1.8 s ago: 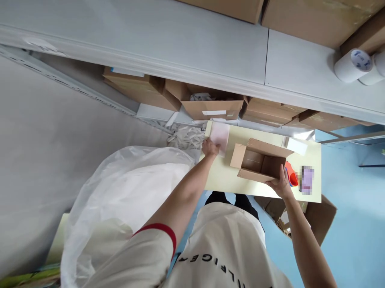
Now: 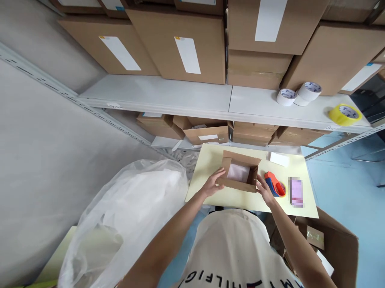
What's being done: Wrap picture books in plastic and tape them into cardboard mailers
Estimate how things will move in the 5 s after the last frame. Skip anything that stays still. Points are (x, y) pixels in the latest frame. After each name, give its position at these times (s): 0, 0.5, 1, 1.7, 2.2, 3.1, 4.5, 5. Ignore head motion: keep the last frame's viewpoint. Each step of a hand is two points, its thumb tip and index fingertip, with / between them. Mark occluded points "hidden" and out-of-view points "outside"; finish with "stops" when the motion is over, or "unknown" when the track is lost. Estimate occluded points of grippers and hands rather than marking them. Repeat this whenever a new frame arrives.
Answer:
small cardboard box: (239, 172) (239, 175) (238, 177) (239, 178) (241, 183) (236, 183) hidden (239, 181)
orange and blue tape dispenser: (275, 185) (275, 185) (275, 185) (273, 181) (253, 177) (254, 181) (249, 180) (252, 179)
left hand: (226, 187)/(226, 172) (220, 180)/(219, 174) (220, 179)/(221, 168) (230, 186)/(231, 173) (233, 190)/(234, 178) (238, 172)/(242, 175) unknown
right hand: (257, 182)/(256, 173) (255, 182)/(259, 174) (251, 181)/(252, 174) (273, 186)/(275, 187) (258, 167)/(266, 176) (259, 172)/(266, 180) (251, 174)/(261, 183) (255, 173)/(264, 181)

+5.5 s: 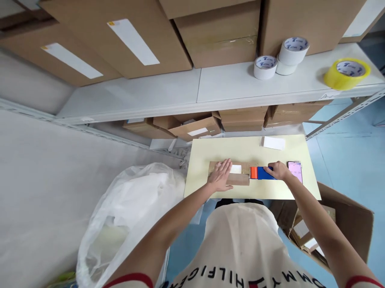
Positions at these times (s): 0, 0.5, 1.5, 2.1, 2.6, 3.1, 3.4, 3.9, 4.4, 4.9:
small cardboard box: (230, 174) (228, 173) hidden (228, 174) (228, 167) stops
orange and blue tape dispenser: (263, 173) (274, 176) (273, 170) (271, 172) (271, 172) (268, 172) (267, 180) (268, 181) (263, 186) (250, 187)
left hand: (233, 187)/(233, 163) (252, 186)/(250, 165) unknown
right hand: (262, 167)/(269, 174) (273, 170)/(279, 177) (268, 180)/(268, 169) (244, 167)/(244, 162) (254, 172)/(260, 165) (266, 178)/(266, 180) (270, 186)/(266, 189) (271, 187)/(266, 190) (269, 185)/(262, 196) (254, 187)/(245, 195)

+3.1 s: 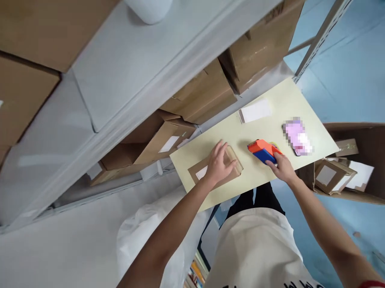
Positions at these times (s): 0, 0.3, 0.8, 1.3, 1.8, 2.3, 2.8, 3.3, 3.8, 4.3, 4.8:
small cardboard box: (214, 170) (218, 172) (218, 172) (218, 172) (217, 170) (216, 171) (218, 164) (218, 166) (216, 164) (207, 165) (209, 166)
orange and blue tape dispenser: (265, 152) (266, 165) (268, 166) (264, 172) (252, 178) (249, 182) (237, 146) (245, 158) (255, 184) (241, 150) (252, 179)
left hand: (237, 161)/(230, 143) (263, 153)/(260, 153) (262, 144)/(261, 154) (245, 152)/(243, 155) (231, 159)/(230, 163) (224, 183)/(234, 171) (222, 147)/(221, 136) (226, 147)/(224, 135) (214, 144)/(205, 135) (225, 156)/(212, 140) (224, 155)/(209, 140)
right hand: (265, 160)/(267, 160) (272, 172)/(270, 173) (274, 172)/(270, 174) (271, 168)/(268, 182) (256, 175)/(251, 188) (253, 177)/(249, 189) (241, 134)/(238, 138) (251, 166)/(245, 148) (260, 193)/(254, 172) (248, 156)/(239, 142) (256, 186)/(253, 166)

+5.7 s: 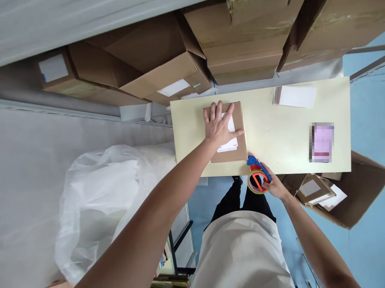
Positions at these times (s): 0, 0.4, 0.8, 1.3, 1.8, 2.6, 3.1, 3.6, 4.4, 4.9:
small cardboard box: (226, 134) (225, 132) (217, 133) (218, 133) (219, 134) (213, 135) (213, 135) (213, 135) (219, 136) (233, 152)
orange and blue tape dispenser: (258, 174) (263, 133) (257, 127) (264, 165) (257, 164) (254, 146) (222, 109) hidden hidden hidden
left hand: (241, 133)/(231, 104) (226, 131)/(201, 113) (243, 130)/(233, 105) (243, 131)/(234, 107) (244, 131)/(234, 107) (248, 172)/(224, 146) (219, 114)/(187, 84) unknown
right hand: (263, 182)/(259, 161) (265, 145)/(261, 128) (261, 140)/(255, 122) (270, 173)/(261, 152) (260, 170)/(249, 154) (265, 177)/(255, 174) (256, 152)/(258, 108) outside (245, 156)/(247, 134) (263, 151)/(258, 149)

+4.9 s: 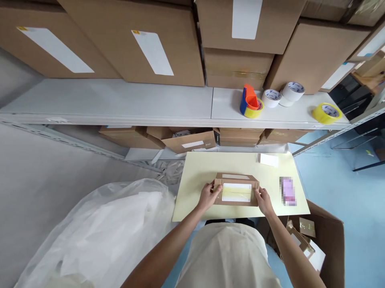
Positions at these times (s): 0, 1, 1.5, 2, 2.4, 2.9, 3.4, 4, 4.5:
white adhesive label: (269, 160) (267, 159) (268, 158) (271, 151) (255, 153) (258, 158) (264, 153) (258, 174) (235, 212)
left hand: (220, 186)/(219, 186) (257, 165)/(253, 160) (263, 161)/(259, 158) (265, 155)/(266, 157) (256, 154)/(251, 144) (261, 153)/(261, 156) (262, 147)/(260, 149) (256, 182)/(250, 179) (232, 214)/(230, 210)
right hand: (256, 189)/(252, 190) (269, 165)/(266, 161) (273, 163)/(271, 166) (269, 155)/(272, 147) (265, 153)/(262, 156) (266, 157)/(262, 155) (266, 157)/(264, 146) (256, 185)/(254, 176) (239, 213)/(236, 209)

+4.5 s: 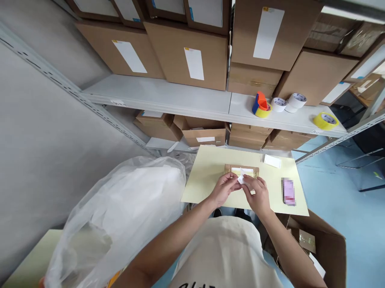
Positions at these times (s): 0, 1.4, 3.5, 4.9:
white adhesive label: (241, 179) (244, 164) (247, 166) (242, 175)
left hand: (239, 178)/(236, 180) (257, 172)/(252, 172) (210, 139)/(206, 133) (232, 176)/(228, 173)
right hand: (244, 184)/(241, 181) (253, 171)/(252, 173) (255, 163)/(255, 168) (252, 175)/(251, 178)

